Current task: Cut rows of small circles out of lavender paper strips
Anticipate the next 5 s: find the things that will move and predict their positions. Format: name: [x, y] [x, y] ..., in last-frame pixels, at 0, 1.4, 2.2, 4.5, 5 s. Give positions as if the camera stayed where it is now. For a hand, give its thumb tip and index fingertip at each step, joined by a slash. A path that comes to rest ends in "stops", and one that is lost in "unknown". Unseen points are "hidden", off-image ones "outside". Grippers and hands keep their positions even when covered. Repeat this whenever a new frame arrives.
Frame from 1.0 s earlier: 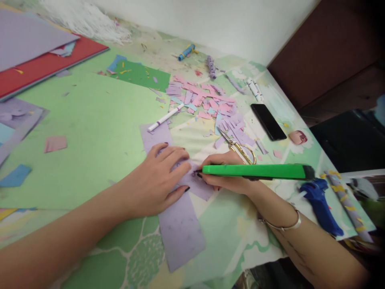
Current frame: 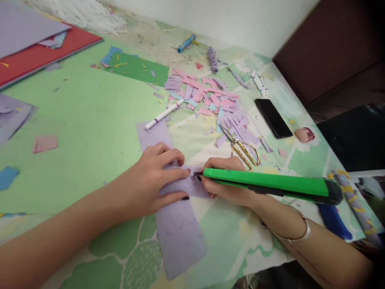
green utility knife: [268, 184] [263, 173] [260, 169] [260, 166] [275, 154]
lavender paper strip with circles: [186, 183] [185, 184] [186, 191] hidden [187, 193]
left hand: [185, 190]/[190, 176] [187, 190]/[187, 176] [187, 199]/[189, 185] unknown
right hand: [203, 178]/[205, 184] [204, 175]/[205, 179] [205, 175]/[209, 179] [206, 175]/[206, 176] [216, 156]/[218, 159]

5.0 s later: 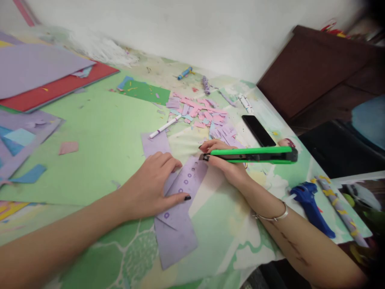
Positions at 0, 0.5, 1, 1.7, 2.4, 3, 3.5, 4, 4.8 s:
green utility knife: [250, 155] [247, 164] [271, 164] [264, 206] [258, 229] [259, 220] [262, 221] [265, 231] [264, 223]
lavender paper strip with circles: [182, 190] [178, 209] [189, 195] [183, 195] [181, 205] [181, 210] [181, 212] stops
left hand: [188, 193]/[181, 172] [182, 189]/[179, 176] [188, 173]/[172, 173] [170, 168]/[158, 170] [176, 183]/[176, 180] [176, 192]/[181, 184] [176, 192]/[182, 187] [175, 194]/[184, 194] [169, 206]/[184, 191]
right hand: [206, 158]/[208, 161] [201, 176]/[194, 171] [231, 149]/[224, 138] [208, 197]/[203, 194] [194, 212]/[197, 205] [190, 208]/[196, 210] [193, 209]/[197, 209] [195, 216]/[200, 216] [193, 213]/[198, 210]

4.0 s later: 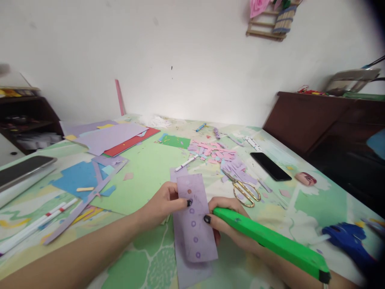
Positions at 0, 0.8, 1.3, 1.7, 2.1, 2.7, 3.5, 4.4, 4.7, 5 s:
green utility knife: [262, 235] [264, 231] [263, 229] [265, 232] [266, 243] [254, 246] [251, 239] [271, 225] [265, 179] [255, 182]
lavender paper strip with circles: [197, 218] [198, 219] [199, 218] [197, 224] [202, 231] [203, 234] [199, 215] [201, 203] [205, 202] [211, 217]
left hand: [192, 203]/[199, 205] [189, 209]/[199, 201] [185, 196]/[194, 197] [187, 210]/[199, 202] [201, 215]/[216, 213] [198, 208]/[206, 211] [198, 199]/[209, 195] [204, 216]/[211, 208] [201, 221]/[209, 210] [211, 257]/[213, 236]
right hand: [206, 218]/[211, 224] [205, 218]/[211, 223] [207, 217]/[212, 223] [206, 221]/[212, 225] [206, 216]/[207, 219] [205, 216]/[205, 218] [209, 202]/[207, 200] [224, 184]/[226, 190] [232, 174]/[221, 181] [216, 189]/[216, 192]

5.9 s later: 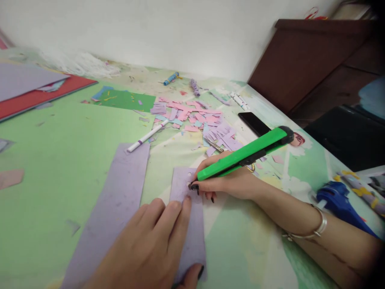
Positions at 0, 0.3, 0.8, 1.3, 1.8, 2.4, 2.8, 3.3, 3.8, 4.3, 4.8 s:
green utility knife: [242, 157] [245, 162] [247, 164] [247, 164] [246, 164] [263, 192] hidden hidden hidden hidden hidden
lavender paper strip with circles: [191, 222] [191, 222] [193, 223] [193, 223] [192, 224] [186, 219] [186, 228] [182, 236] [175, 251] [174, 253] [172, 268]
left hand: [191, 253]/[191, 206] [183, 252]/[188, 206] [186, 257]/[189, 206] [192, 259]/[189, 208] [192, 261]/[189, 208] [179, 212]/[177, 187] [177, 208]/[173, 191] [175, 211]/[184, 197] [168, 220]/[176, 230] [168, 224]/[178, 235] [167, 228]/[181, 242]
right hand: [194, 191]/[195, 187] [194, 192]/[192, 190] [193, 190]/[192, 191] [193, 191]/[193, 191] [193, 194]/[194, 192] [209, 153]/[205, 148] [201, 188]/[208, 184] [210, 211]/[221, 195] [197, 241]/[220, 225] [198, 240]/[218, 236] [204, 231]/[223, 232]

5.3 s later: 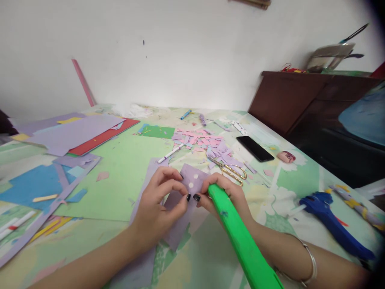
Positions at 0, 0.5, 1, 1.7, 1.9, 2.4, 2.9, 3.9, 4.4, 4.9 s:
green utility knife: [238, 230] [239, 230] [246, 226] [228, 219] [216, 212] [196, 213] stops
lavender paper strip with circles: [183, 208] [182, 209] [181, 207] [179, 207] [170, 194] [169, 194] [165, 194] [160, 197] [161, 199] [166, 201]
gold-handled scissors: [228, 169] [228, 169] [228, 169] [228, 169] [228, 169] [223, 167] [226, 172] [209, 186] [201, 186] [202, 184]
left hand: [183, 193]/[187, 196] [181, 193]/[188, 197] [173, 185]/[177, 190] [192, 195]/[192, 188] [183, 184]/[182, 179] [182, 181]/[180, 182] [178, 179]/[177, 178] [171, 171]/[171, 179] [171, 172]/[171, 177] [170, 174]/[170, 181]
right hand: [194, 200]/[203, 195] [195, 198]/[203, 194] [197, 193]/[206, 189] [198, 190]/[201, 186] [209, 189]/[202, 182] [229, 175]/[228, 173] [232, 177]/[230, 170] [215, 185]/[206, 171] [210, 189]/[201, 180] [214, 184]/[201, 177]

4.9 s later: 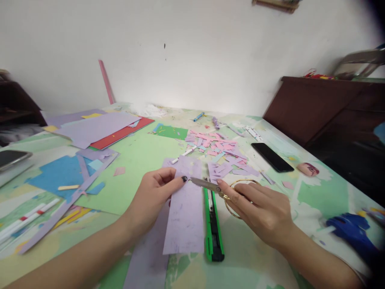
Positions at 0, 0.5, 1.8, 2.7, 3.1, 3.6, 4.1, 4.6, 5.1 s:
lavender paper strip with circles: [185, 205] [183, 207] [175, 210] [172, 213] [180, 203] [179, 179] [172, 200] [169, 207] [176, 212]
gold-handled scissors: [223, 191] [223, 190] [220, 190] [219, 192] [229, 183] [232, 178] [246, 161] [244, 169] [251, 177]
left hand: [190, 178]/[188, 184] [191, 179]/[190, 183] [189, 183]/[189, 187] [190, 183]/[186, 190] [190, 179]/[189, 184] [166, 166]/[175, 175] [151, 146]/[166, 190] [155, 150]/[167, 194] [173, 188]/[178, 197]
right hand: [232, 192]/[221, 183] [232, 192]/[221, 184] [230, 191]/[221, 184] [228, 193]/[217, 187] [232, 187]/[225, 175] [224, 178]/[226, 181] [244, 168]/[243, 166] [248, 173]/[238, 160] [218, 177]/[214, 178]

